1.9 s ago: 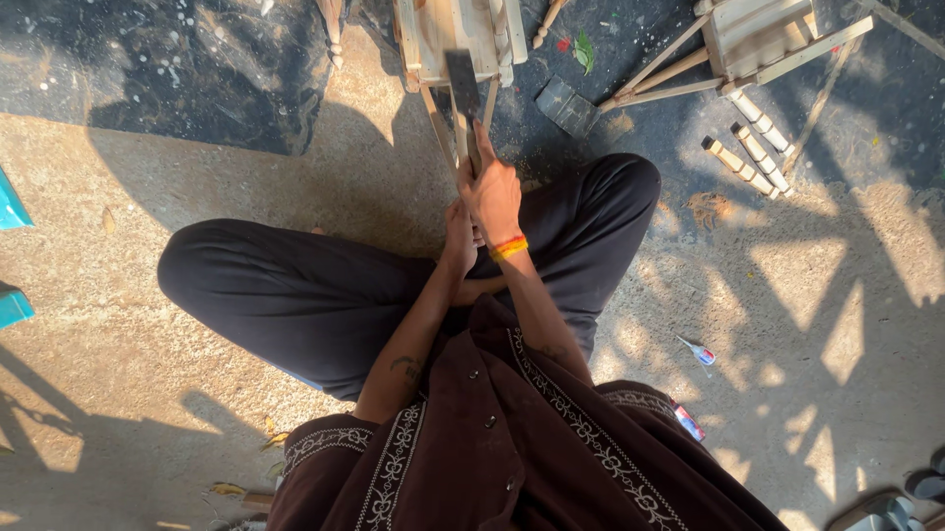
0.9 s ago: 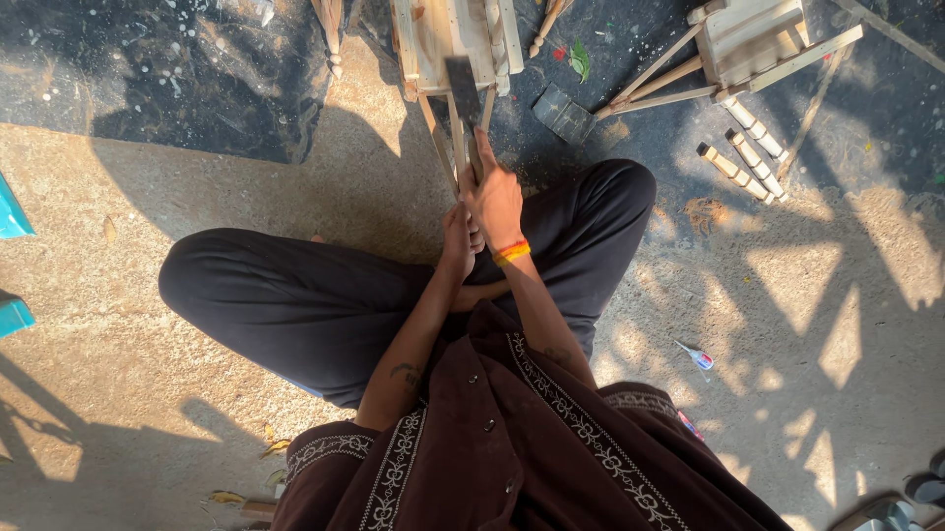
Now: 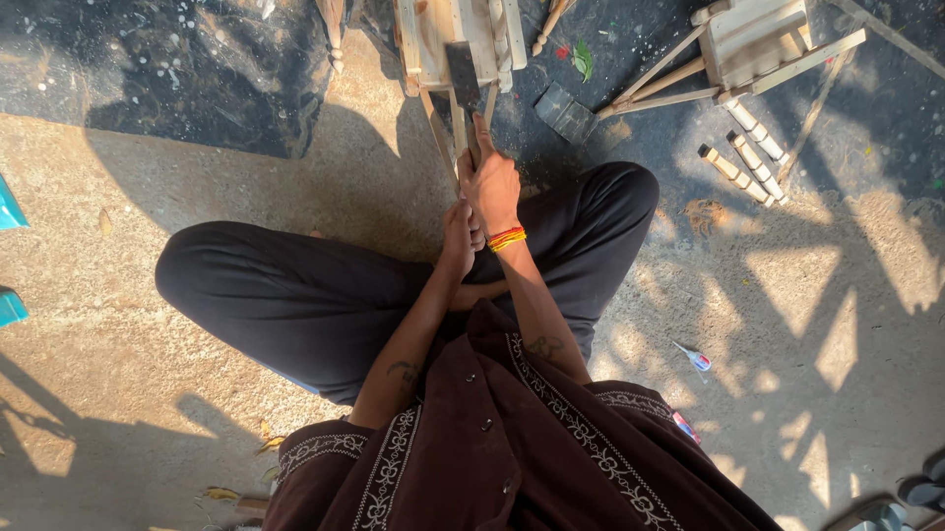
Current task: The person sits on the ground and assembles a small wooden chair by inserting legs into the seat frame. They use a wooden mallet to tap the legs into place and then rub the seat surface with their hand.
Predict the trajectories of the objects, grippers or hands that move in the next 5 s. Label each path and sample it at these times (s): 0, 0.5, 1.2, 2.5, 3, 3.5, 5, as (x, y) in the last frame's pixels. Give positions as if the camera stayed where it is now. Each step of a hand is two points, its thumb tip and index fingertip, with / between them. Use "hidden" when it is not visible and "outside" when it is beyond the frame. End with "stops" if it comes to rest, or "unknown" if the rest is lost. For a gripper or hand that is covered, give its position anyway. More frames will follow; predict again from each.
wide chisel with wooden handle: (468, 106) (476, 121) (469, 81) (478, 145) (475, 118) (470, 70) (476, 116)
right hand: (462, 135)/(478, 88) (466, 150)/(481, 99) (455, 109)/(474, 54) (471, 189)/(494, 138) (466, 168)/(490, 117) (457, 104)/(482, 43) (463, 157)/(486, 103)

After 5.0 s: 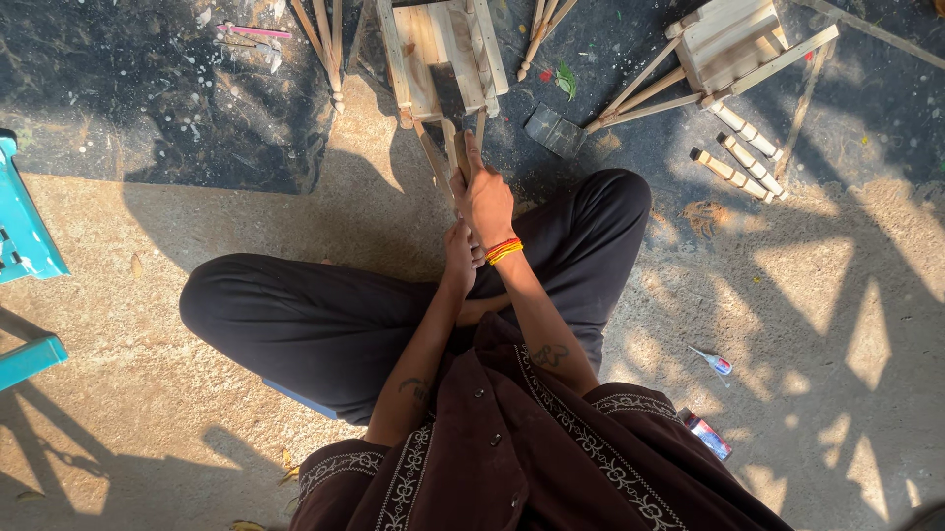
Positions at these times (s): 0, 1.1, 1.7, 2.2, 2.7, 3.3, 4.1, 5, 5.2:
wide chisel with wooden handle: (458, 124) (441, 149) (434, 137) (427, 101) (431, 93) (430, 97) (429, 114) (416, 82) (431, 125)
left hand: (464, 204)/(474, 224) (467, 199)/(471, 187) (462, 202)/(469, 198) (468, 197)/(480, 206) (467, 197)/(476, 212) (473, 201)/(481, 214) (464, 201)/(473, 217) stops
right hand: (450, 163)/(466, 112) (438, 181)/(450, 130) (432, 170)/(444, 116) (422, 137)/(434, 78) (425, 130)/(437, 70) (425, 135)/(438, 75) (419, 137)/(429, 76) (412, 131)/(423, 72) (422, 158)/(436, 97)

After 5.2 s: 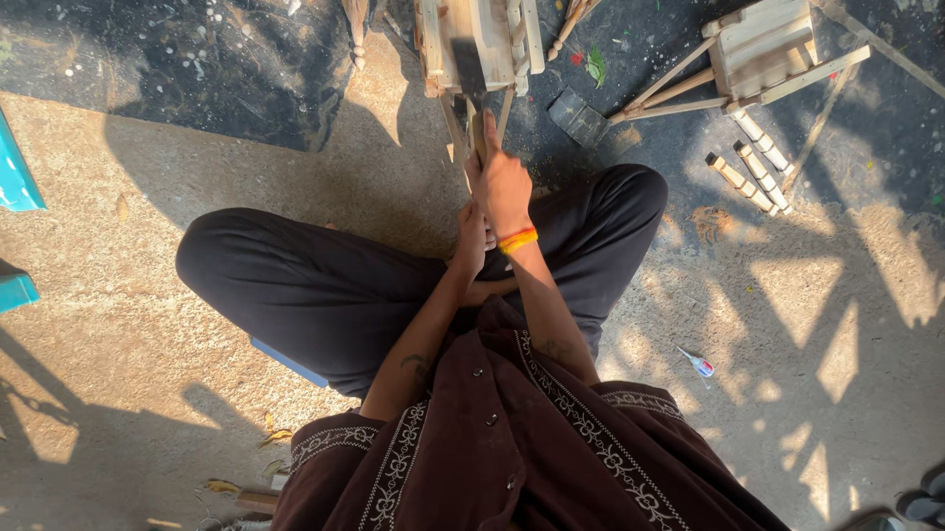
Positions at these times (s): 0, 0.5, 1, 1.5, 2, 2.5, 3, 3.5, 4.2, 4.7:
wide chisel with wooden handle: (477, 102) (481, 70) (482, 114) (492, 131) (490, 106) (489, 76) (490, 123) (487, 87) (490, 91) (482, 63)
left hand: (485, 184)/(492, 203) (484, 179)/(493, 203) (487, 173)/(498, 173) (480, 180)/(486, 206) (479, 176)/(485, 206) (482, 173)/(490, 200) (480, 183)/(486, 209) (481, 180)/(489, 206) (478, 177)/(490, 201) (479, 173)/(489, 197)
right hand: (462, 135)/(487, 72) (471, 124)/(495, 67) (473, 161)/(499, 108) (474, 158)/(503, 101) (484, 154)/(506, 104) (478, 129)/(501, 73) (477, 145)/(502, 88) (467, 115)/(497, 50) (475, 105)/(499, 47) (467, 75)/(493, 27)

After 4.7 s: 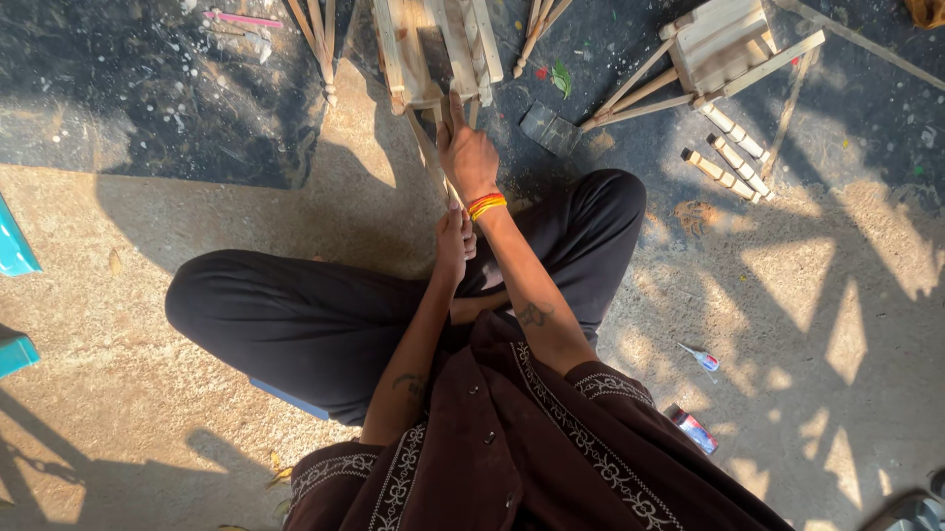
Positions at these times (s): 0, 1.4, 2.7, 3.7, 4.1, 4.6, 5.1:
wide chisel with wooden handle: (443, 87) (441, 98) (469, 127) (452, 123) (445, 102) (443, 60) (574, 107)
right hand: (429, 100)/(449, 52) (419, 101)/(438, 53) (450, 141)/(467, 96) (441, 149)/(455, 102) (436, 135)/(451, 89) (435, 88)/(454, 43) (553, 130)/(583, 100)

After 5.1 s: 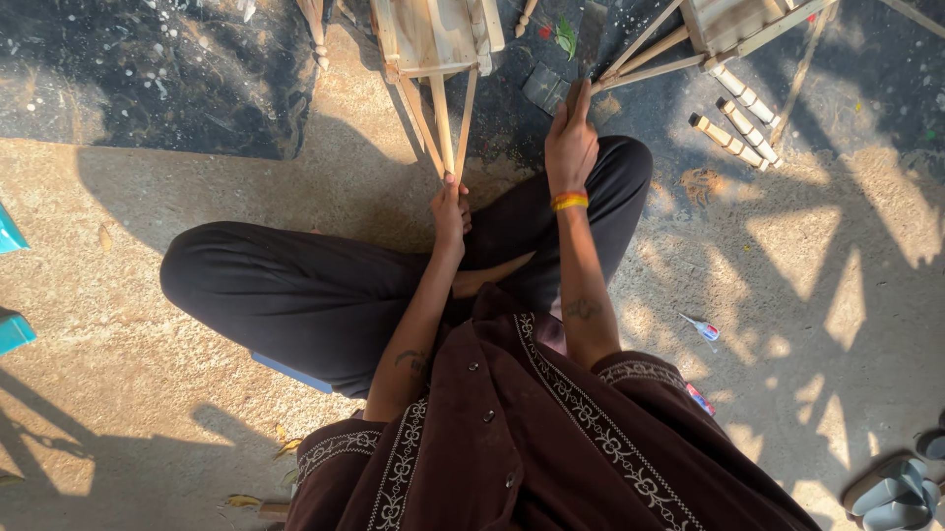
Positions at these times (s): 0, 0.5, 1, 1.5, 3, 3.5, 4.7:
wide chisel with wooden handle: (582, 69) (574, 48) stops
small wooden chair-like frame with converging rods: (436, 41) (446, 63) (448, 83) (440, 80) (440, 64) (441, 61) (437, 49)
piece of sandpaper, dark with tan backing: (545, 89) (545, 89) (536, 96) (459, 68) (447, 21) (432, 27) outside
left hand: (449, 166)/(467, 191) (456, 192)/(474, 213) (465, 210)/(483, 214) (449, 181)/(465, 184) (450, 169)/(462, 178) (451, 171)/(462, 180) (447, 157)/(457, 166)
right hand: (562, 93)/(595, 61) (551, 68)/(562, 28) (532, 89)/(548, 79) (450, 116)/(440, 85) (397, 98)/(408, 41) (412, 107)/(409, 60) (399, 41)/outside

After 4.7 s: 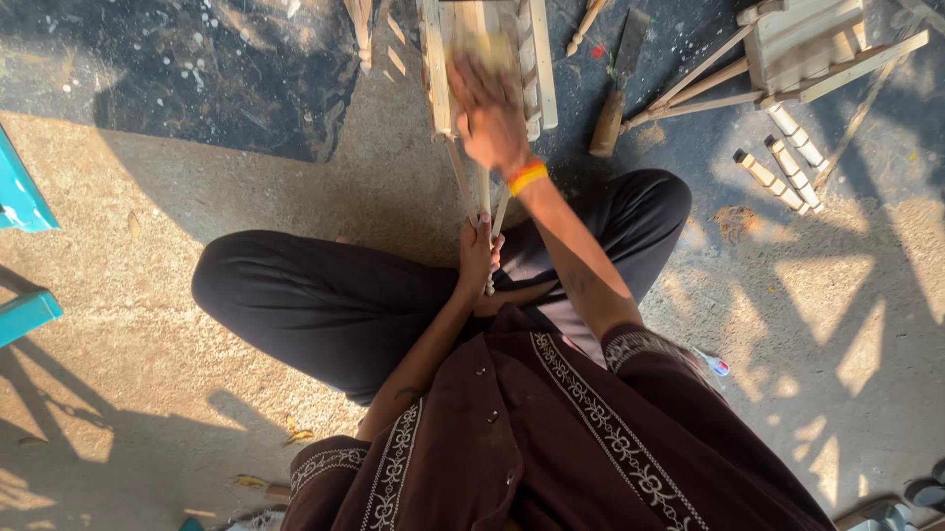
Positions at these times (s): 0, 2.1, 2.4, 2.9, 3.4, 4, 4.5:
small wooden chair-like frame with converging rods: (487, 100) (494, 108) (494, 114) (496, 112) (498, 109) (499, 117) (504, 130)
piece of sandpaper, dark with tan backing: (489, 56) hidden (478, 98) (494, 80) (495, 68) (488, 105) (495, 205)
left hand: (485, 210)/(493, 216) (486, 224)/(493, 228) (486, 229)/(493, 236) (488, 228)/(495, 233) (491, 223)/(499, 227) (494, 233)/(503, 235) (483, 234)/(471, 219)

